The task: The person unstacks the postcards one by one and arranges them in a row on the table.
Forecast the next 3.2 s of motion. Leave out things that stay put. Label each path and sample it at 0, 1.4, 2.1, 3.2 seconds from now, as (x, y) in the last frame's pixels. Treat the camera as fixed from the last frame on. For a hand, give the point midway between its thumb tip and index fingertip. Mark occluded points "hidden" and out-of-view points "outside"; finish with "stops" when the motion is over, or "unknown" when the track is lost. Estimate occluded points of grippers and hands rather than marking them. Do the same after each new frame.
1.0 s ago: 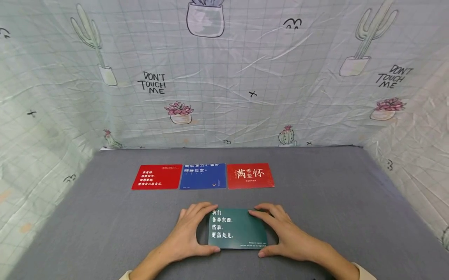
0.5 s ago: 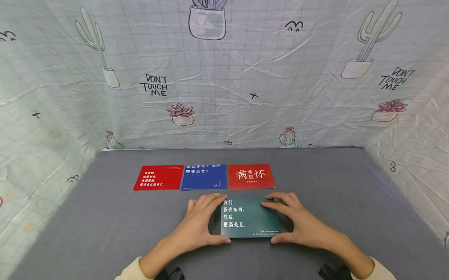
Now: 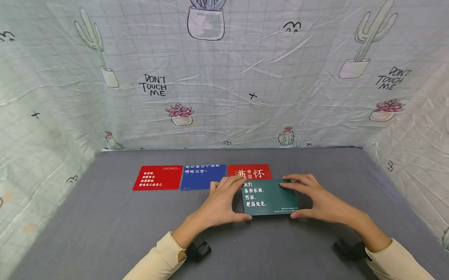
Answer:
dark green postcard with white text: (271, 197) (295, 172) stops
left hand: (248, 198) (278, 175) stops
right hand: (285, 202) (306, 175) stops

